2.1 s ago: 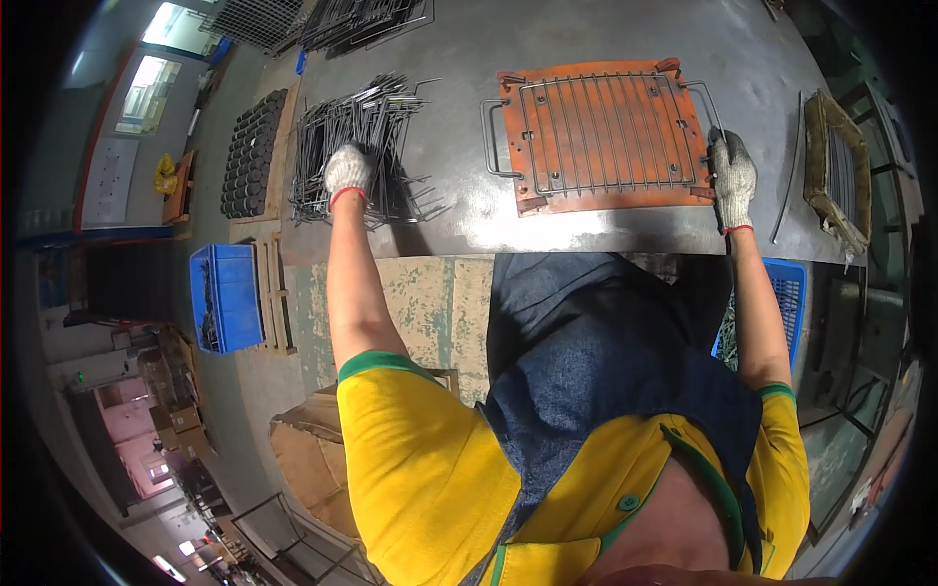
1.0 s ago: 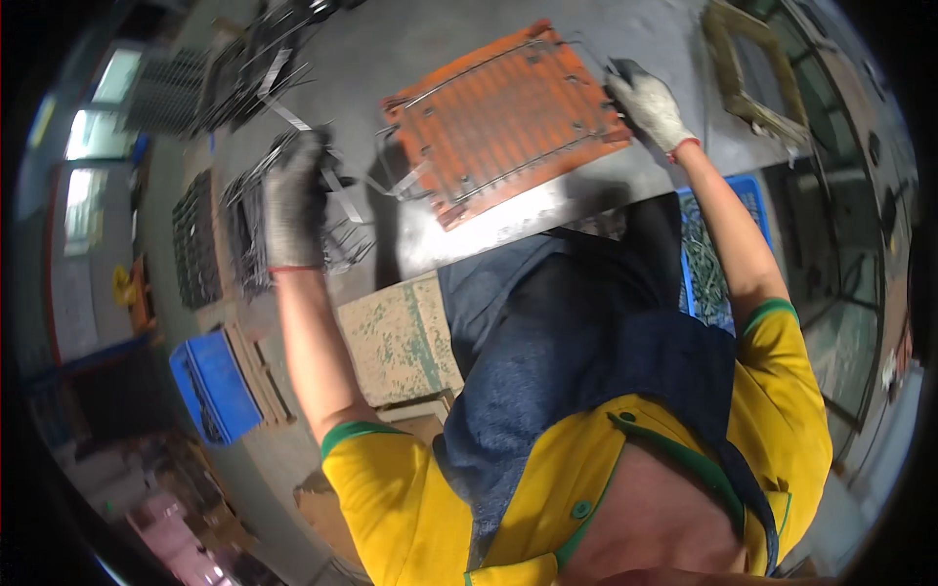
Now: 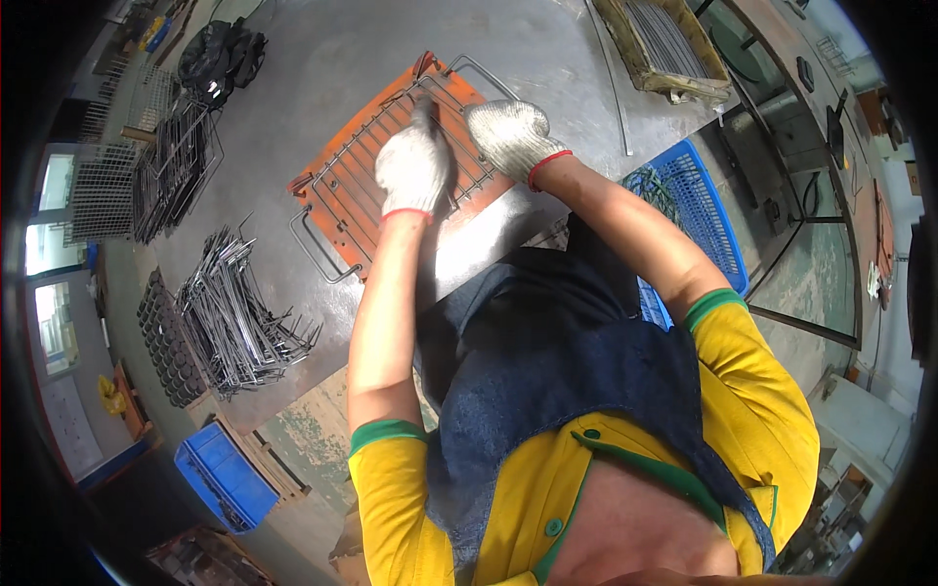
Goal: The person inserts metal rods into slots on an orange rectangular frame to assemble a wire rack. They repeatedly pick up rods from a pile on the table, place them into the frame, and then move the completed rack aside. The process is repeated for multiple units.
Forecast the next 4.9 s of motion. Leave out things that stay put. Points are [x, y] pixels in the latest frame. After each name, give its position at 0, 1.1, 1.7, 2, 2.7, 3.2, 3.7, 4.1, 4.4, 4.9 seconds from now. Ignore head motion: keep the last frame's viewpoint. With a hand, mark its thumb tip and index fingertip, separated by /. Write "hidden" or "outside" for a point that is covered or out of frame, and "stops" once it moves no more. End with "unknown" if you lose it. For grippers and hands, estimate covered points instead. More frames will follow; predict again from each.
U-shaped bent metal wire: hidden [376, 211] [345, 214] [346, 217] [343, 224] [342, 215] hidden hidden hidden hidden
left hand: [436, 128]/[423, 99] [355, 189]/[344, 176] [361, 209]/[348, 198] [359, 220]/[347, 207] [361, 217]/[349, 208] [358, 216]/[350, 202] [448, 158]/[440, 137] [477, 150]/[477, 124] [433, 163]/[422, 140] [353, 269]/[375, 275]
right hand: [483, 136]/[481, 132] [436, 243]/[424, 237] [393, 266]/[387, 253] [382, 287]/[385, 270] [321, 188]/[308, 179] [332, 162]/[320, 148] [442, 34]/[443, 25] [427, 54]/[433, 53] [493, 45]/[493, 45] [555, 153]/[549, 141]

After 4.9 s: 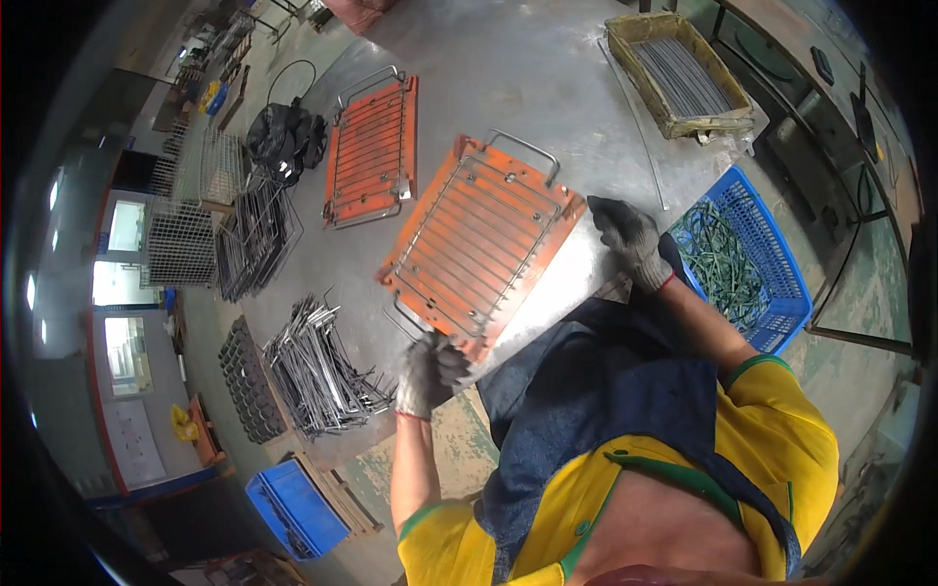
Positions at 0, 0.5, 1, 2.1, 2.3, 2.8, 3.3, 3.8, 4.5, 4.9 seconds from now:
orange rectangular jig with wire frame: [479, 243] [497, 113] [440, 8] [440, 8] [440, 8] [440, 8] hidden hidden hidden hidden
red-orange rectangular jig with wire frame: [371, 151] [371, 151] [378, 143] [470, 250] [474, 245] [476, 232] [474, 224] [478, 218] stops
bundle of straight metal rods: hidden hidden hidden hidden hidden [675, 56] [563, 167] [508, 237] [518, 252] [492, 237]
left hand: [430, 332]/[449, 337] [525, 172]/[549, 175] [361, 212]/[373, 198] [408, 327]/[428, 325] [404, 319]/[421, 312] [403, 300]/[415, 297] [410, 274]/[384, 265] [510, 257]/[507, 230] [525, 273]/[523, 256] [482, 214]/[496, 211]
right hand: [599, 217]/[593, 205] [597, 222]/[590, 205] [597, 225]/[593, 209] [653, 82]/[652, 77] [656, 74]/[656, 71] [668, 61]/[670, 72] [571, 193]/[559, 186] [519, 272]/[520, 259] [521, 285]/[508, 268] [533, 263]/[526, 268]

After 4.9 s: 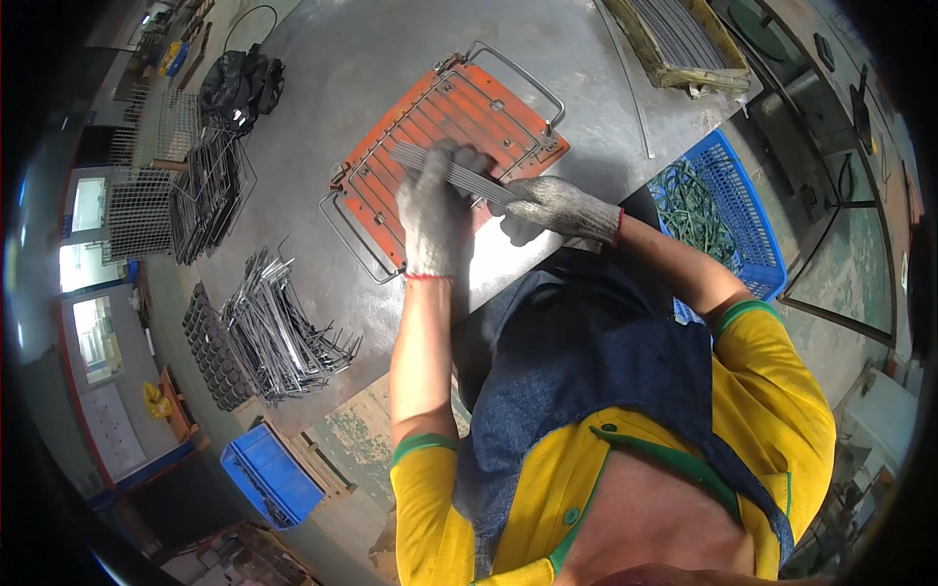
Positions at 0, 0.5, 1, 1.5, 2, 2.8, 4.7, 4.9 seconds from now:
bundle of straight metal rods: [457, 176] [460, 125] [466, 129] [466, 152] [444, 163] [443, 170] [442, 161] [445, 156]
left hand: [448, 150]/[463, 147] [456, 109]/[473, 112] [474, 118]/[459, 94] [491, 137]/[484, 109] [476, 162]/[465, 126] [421, 207]/[405, 173] [393, 211]/[384, 198] [390, 203]/[379, 186]
right hand: [503, 206]/[494, 212] [491, 180]/[476, 166] [492, 163]/[491, 151] [540, 113]/[529, 87] [533, 98]/[531, 76] [538, 88]/[536, 73] [477, 104]/[480, 102] [408, 196]/[427, 195]

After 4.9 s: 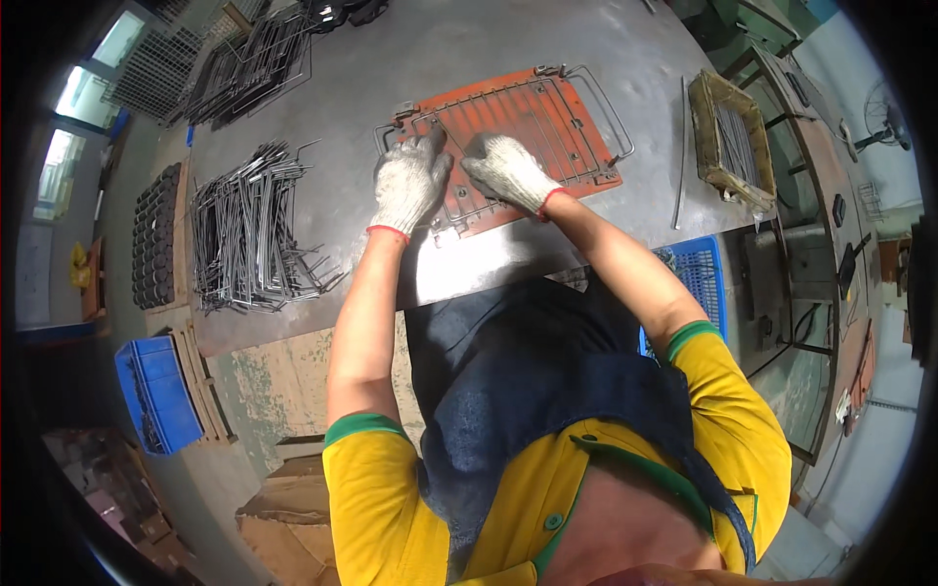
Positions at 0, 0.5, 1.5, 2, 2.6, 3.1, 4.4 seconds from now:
U-shaped bent metal wire: hidden hidden hidden [295, 201] [281, 219] [348, 203] [579, 128]
U-shaped bent metal wire: hidden hidden hidden hidden [279, 246] [338, 238] [348, 201]
left hand: [448, 158]/[443, 139] [446, 159]/[447, 146] [275, 224]/[274, 224] [298, 200]/[286, 208] [285, 191]/[289, 197] [331, 197]/[328, 209] [293, 194]/[281, 204]
right hand: [468, 161]/[480, 169] [457, 157]/[466, 155] [618, 119]/[620, 109] [617, 119]/[620, 110] [616, 118]/[619, 109] [615, 118]/[619, 108] [593, 127]/[602, 131]

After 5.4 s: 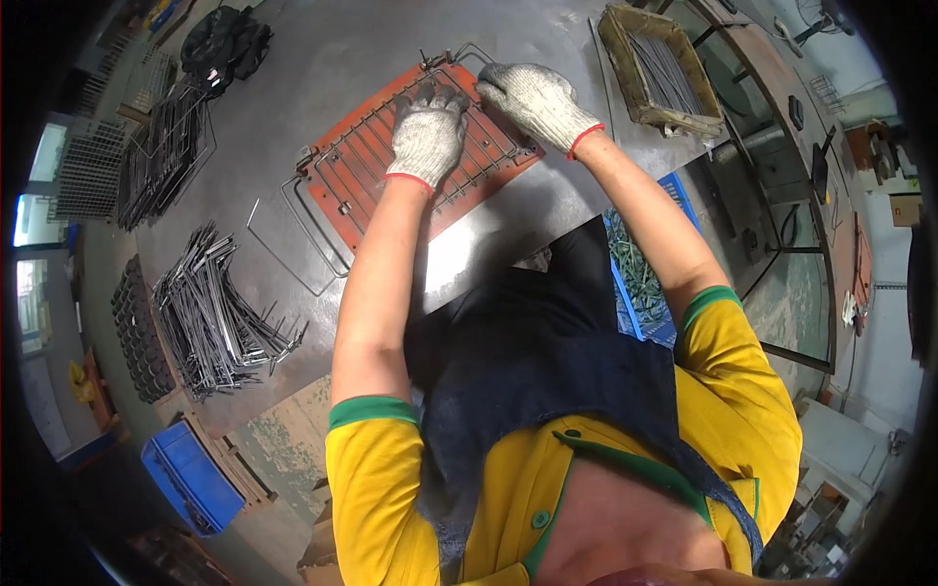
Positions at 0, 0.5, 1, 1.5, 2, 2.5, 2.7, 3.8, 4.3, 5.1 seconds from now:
red-orange rectangular jig with wire frame: [418, 158] [418, 158] [418, 158] [414, 162] [418, 161] [417, 162] [417, 162] [417, 162] [417, 163] [471, 9]
bundle of straight metal rods: [418, 158] [418, 158] [418, 158] [418, 158] [418, 158] [418, 158] [418, 158] [418, 158] [418, 159] [469, 11]
U-shaped bent metal wire: [280, 262] [280, 262] [280, 262] [278, 265] [353, 320] [384, 311] [385, 270] [349, 214] hidden hidden
left hand: [460, 115]/[461, 98] [459, 112]/[461, 99] [459, 117]/[457, 98] [281, 243]/[271, 247] [363, 321]/[330, 313] [365, 297]/[359, 278] [365, 235]/[371, 223] [365, 203]/[355, 184] [321, 222]/[315, 233] [470, 60]/[488, 69]
right hand: [480, 100]/[491, 101] [495, 115]/[494, 109] [514, 130]/[504, 111] [564, 143]/[557, 134] [551, 158]/[545, 142] [460, 298]/[439, 265] [422, 289]/[403, 269] [373, 255]/[378, 233] [475, 206]/[465, 196] [532, 193]/[529, 177]

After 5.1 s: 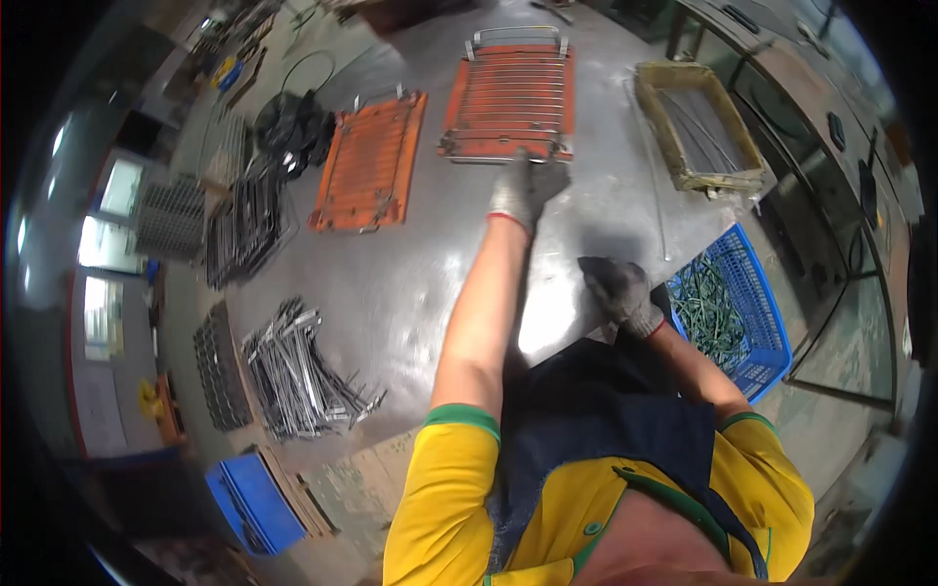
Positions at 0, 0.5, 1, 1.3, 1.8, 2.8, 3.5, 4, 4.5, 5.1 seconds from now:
orange rectangular jig with wire frame: [368, 163] [374, 159] [405, 201] [456, 256] [464, 265] [473, 245] [473, 237] stops
red-orange rectangular jig with wire frame: [511, 103] [504, 26] [504, 26] [504, 26] [504, 26] hidden hidden hidden hidden hidden
bundle of straight metal rods: [511, 101] [532, 76] hidden hidden hidden hidden hidden hidden hidden hidden
bundle of straight metal rods: hidden hidden hidden hidden hidden [718, 98] [524, 262] [516, 280] [492, 246] [496, 208]
left hand: [520, 150]/[538, 157] [337, 212]/[344, 208] [379, 272]/[392, 255] [401, 337]/[419, 325] [383, 315]/[401, 312] [383, 291]/[393, 301] [537, 275]/[544, 258] [522, 291]/[526, 268] [493, 224]/[510, 229] [492, 197]/[500, 203]
right hand: [585, 278]/[583, 262] [575, 284]/[573, 266] [578, 280]/[575, 260] [668, 138]/[671, 121] [699, 129]/[697, 129] [712, 106]/[718, 112] [533, 292]/[537, 288] [516, 308]/[502, 286] [511, 296]/[510, 296] [511, 269]/[501, 251]

